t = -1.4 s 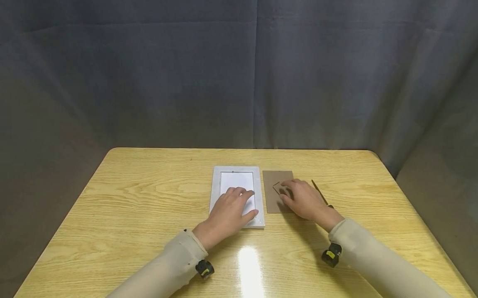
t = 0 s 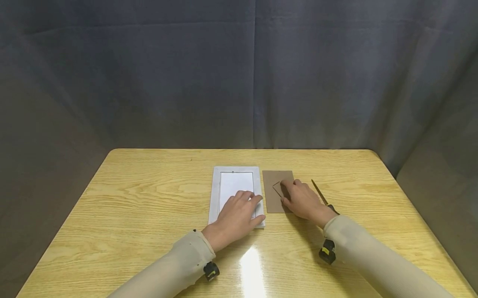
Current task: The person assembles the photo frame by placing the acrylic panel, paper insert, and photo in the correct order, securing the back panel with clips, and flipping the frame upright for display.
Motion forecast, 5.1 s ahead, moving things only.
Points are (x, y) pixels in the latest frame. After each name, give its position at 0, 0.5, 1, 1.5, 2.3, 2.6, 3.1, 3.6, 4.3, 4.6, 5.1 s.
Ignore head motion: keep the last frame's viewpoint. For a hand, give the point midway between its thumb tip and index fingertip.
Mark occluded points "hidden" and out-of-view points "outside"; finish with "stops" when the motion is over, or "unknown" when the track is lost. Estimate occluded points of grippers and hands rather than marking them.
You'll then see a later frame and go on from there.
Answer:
brown frame back panel with stand: (279, 191) (279, 191) (280, 192) (280, 185) (276, 182) (275, 182) (271, 182) (269, 183) (264, 186) stops
right hand: (280, 188) (278, 187) (282, 190) (282, 186) (280, 183) (278, 183) (275, 183) (273, 184) (269, 186) stops

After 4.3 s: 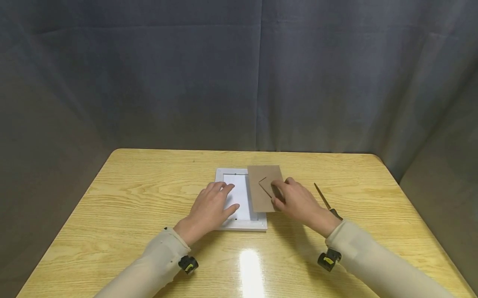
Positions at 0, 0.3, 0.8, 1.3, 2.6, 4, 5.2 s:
brown frame back panel with stand: (267, 189) (266, 189) (266, 190) (262, 192) (252, 195) (244, 196) (243, 194)
left hand: (237, 193) (229, 197) (227, 203) (227, 203) (232, 203) stops
right hand: (272, 188) (271, 190) (271, 190) (267, 192) (258, 195) (250, 195) (250, 198)

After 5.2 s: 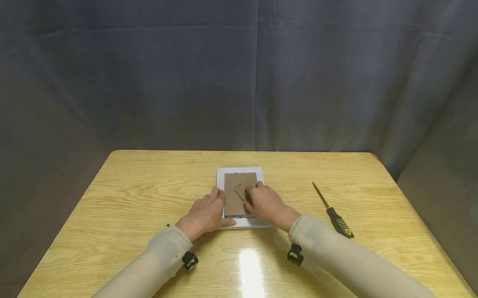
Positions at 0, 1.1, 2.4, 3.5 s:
right hand: (248, 198) (248, 202) (246, 198) (274, 188)

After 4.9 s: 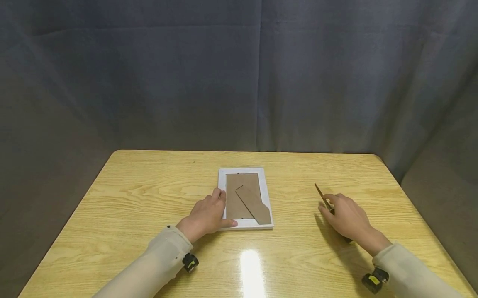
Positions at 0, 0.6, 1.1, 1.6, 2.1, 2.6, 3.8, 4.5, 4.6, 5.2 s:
black and yellow screwdriver: (332, 211) (333, 212) (334, 212) (333, 210) (336, 203) (333, 199) (322, 201) (313, 201) (311, 201) (296, 198)
right hand: (317, 199) (320, 203) (321, 204) (324, 203) (326, 196) (324, 193) (313, 194) (302, 194) (300, 194) (288, 192)

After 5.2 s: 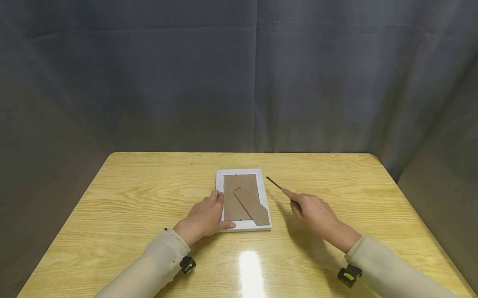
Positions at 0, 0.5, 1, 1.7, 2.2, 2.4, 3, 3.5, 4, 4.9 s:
black and yellow screwdriver: (294, 199) (282, 195) (273, 193) (263, 193) (258, 193) (257, 192) stops
right hand: (285, 193) (274, 189) (266, 187) (257, 187) (252, 186) stops

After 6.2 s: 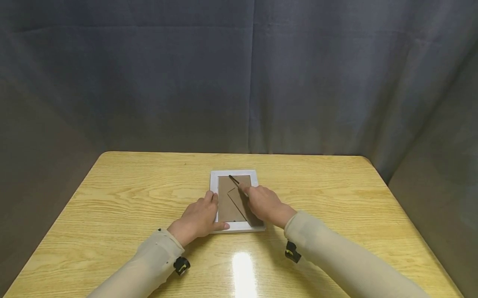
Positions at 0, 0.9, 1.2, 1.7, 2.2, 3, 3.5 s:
black and yellow screwdriver: (249, 195) (249, 196) (249, 196) (250, 195) (251, 194) (245, 199) (242, 202)
right hand: (245, 188) (245, 190) (245, 189) (246, 189) (247, 190) (239, 194) (237, 197)

